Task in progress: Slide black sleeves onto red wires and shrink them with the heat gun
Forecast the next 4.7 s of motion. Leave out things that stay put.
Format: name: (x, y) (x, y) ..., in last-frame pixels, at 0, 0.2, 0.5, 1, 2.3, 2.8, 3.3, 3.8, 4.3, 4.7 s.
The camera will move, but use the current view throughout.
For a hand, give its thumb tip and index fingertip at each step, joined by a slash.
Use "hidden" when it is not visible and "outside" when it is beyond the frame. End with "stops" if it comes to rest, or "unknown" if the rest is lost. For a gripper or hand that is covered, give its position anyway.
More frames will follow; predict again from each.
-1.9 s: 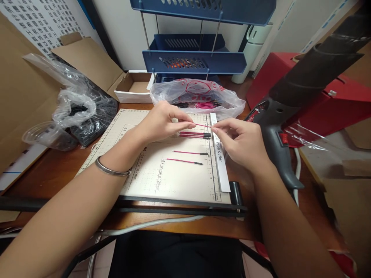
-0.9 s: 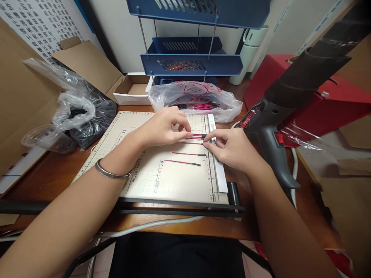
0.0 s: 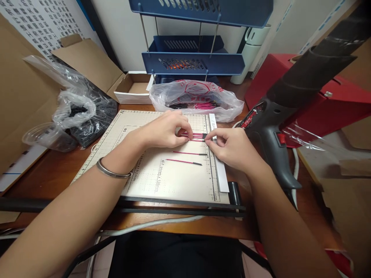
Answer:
red wire with black sleeve: (190, 153) (190, 153) (190, 153) (190, 153) (190, 153) (190, 154) (197, 133) stops
left hand: (186, 139)/(190, 142) (184, 139)/(189, 142) (179, 139)/(186, 141) (182, 139)/(186, 142) (182, 137)/(182, 138) (188, 131)/(185, 134) (196, 135)/(196, 139) (198, 134)/(199, 137) (197, 133)/(200, 135) (198, 133)/(201, 135)
right hand: (209, 142)/(204, 144) (209, 143)/(205, 145) (210, 143)/(206, 145) (209, 143)/(205, 145) (209, 142)/(205, 144) (204, 152)/(201, 154) (208, 137)/(205, 133) (207, 136)/(204, 137) stops

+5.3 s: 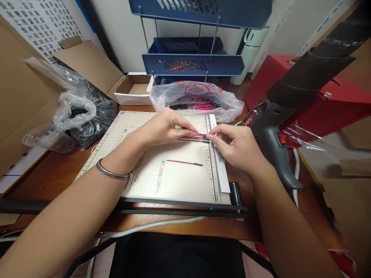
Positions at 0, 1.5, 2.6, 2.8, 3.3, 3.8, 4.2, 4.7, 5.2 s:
red wire with black sleeve: (199, 134) (199, 134) (200, 135) (200, 135) (193, 143) stops
red wire with black sleeve: (185, 162) (185, 162) (185, 162) (185, 162) (185, 162) (185, 162) (185, 162) (193, 137) (199, 133)
left hand: (194, 134)/(199, 136) (193, 133)/(197, 135) (200, 138)/(203, 140) (200, 138)/(201, 140) (199, 128)/(197, 134) (200, 128)/(197, 134) (199, 126)/(195, 134) (200, 131)/(196, 135) (198, 132)/(200, 137)
right hand: (211, 137)/(209, 140) (211, 137)/(209, 141) (208, 138)/(204, 142) (208, 138)/(204, 143) (204, 146)/(204, 148) (207, 145)/(205, 147) (197, 155)/(201, 154) (203, 143)/(201, 145) (205, 136)/(203, 135)

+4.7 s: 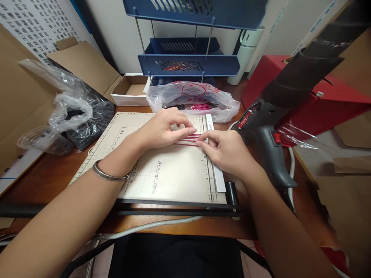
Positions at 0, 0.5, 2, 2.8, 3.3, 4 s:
red wire with black sleeve: (190, 137) (195, 132) stops
right hand: (200, 142)/(198, 145) (202, 136)/(200, 134) (206, 134)/(201, 136) (206, 136)/(203, 138) (209, 134)/(207, 137) (211, 135)/(209, 138)

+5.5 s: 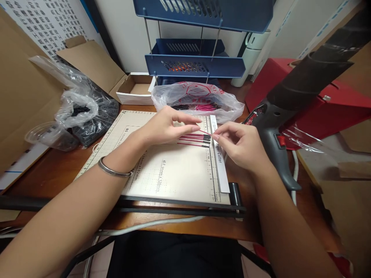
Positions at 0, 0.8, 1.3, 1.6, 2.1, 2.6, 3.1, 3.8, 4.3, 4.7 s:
red wire with black sleeve: (202, 132) (196, 148) hidden hidden hidden hidden hidden hidden hidden hidden
left hand: (197, 127)/(202, 125) (195, 146)/(195, 134) (193, 143)/(193, 139) (195, 142)/(193, 138) (196, 132)/(193, 134) (189, 123)/(181, 132) stops
right hand: (213, 138)/(211, 140) (207, 148)/(206, 146) (207, 146)/(208, 148) (209, 140)/(209, 142) (206, 140)/(206, 133) (205, 139)/(204, 134) (206, 138)/(205, 136) stops

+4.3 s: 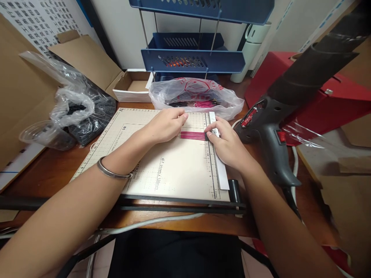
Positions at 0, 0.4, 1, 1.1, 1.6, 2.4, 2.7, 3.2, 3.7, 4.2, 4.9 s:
bunch of red wires with black sleeves: (194, 135) (194, 137) (194, 137) (194, 137) (194, 136) (207, 138) (204, 136) (204, 136) (205, 137) (206, 138) (209, 137)
left hand: (187, 118)/(180, 129) (189, 119)/(180, 129) (188, 121)/(180, 131) (189, 120)/(180, 130) (188, 119)/(180, 129) (209, 153)/(209, 131) (206, 154)/(204, 134) (207, 158)/(203, 136) (211, 164)/(203, 137) (211, 163)/(204, 137) (212, 164)/(209, 138)
right hand: (207, 134)/(206, 134) (208, 135)/(205, 134) (208, 135)/(206, 134) (208, 135)/(206, 135) (208, 135)/(205, 135) (209, 131)/(213, 124) (208, 133)/(210, 124) (208, 135)/(208, 134) (209, 133)/(209, 135) (212, 131)/(210, 127) (212, 126)/(211, 121)

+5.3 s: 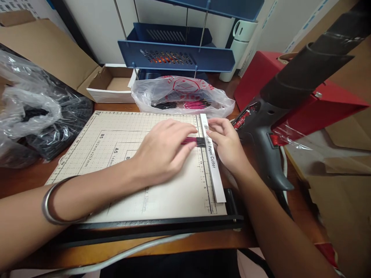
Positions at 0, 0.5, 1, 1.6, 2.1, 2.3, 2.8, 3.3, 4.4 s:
bunch of red wires with black sleeves: (193, 142) (193, 143) (194, 142) (194, 143) (194, 141) (195, 142) (194, 142) (201, 142) (195, 141)
left hand: (194, 146)/(196, 136) (188, 144)/(187, 146) (189, 146)/(186, 150) (189, 147)/(187, 151) (190, 147)/(188, 151) (190, 148)/(188, 152) (190, 145)/(187, 148) (204, 169)/(199, 138) (200, 172)/(190, 138)
right hand: (205, 132)/(208, 123) (202, 139)/(203, 116) (203, 145)/(200, 118) (197, 148)/(198, 119) (203, 146)/(200, 119) (205, 146)/(199, 119) (204, 143)/(199, 118) (207, 139)/(199, 118) (200, 144)/(198, 120)

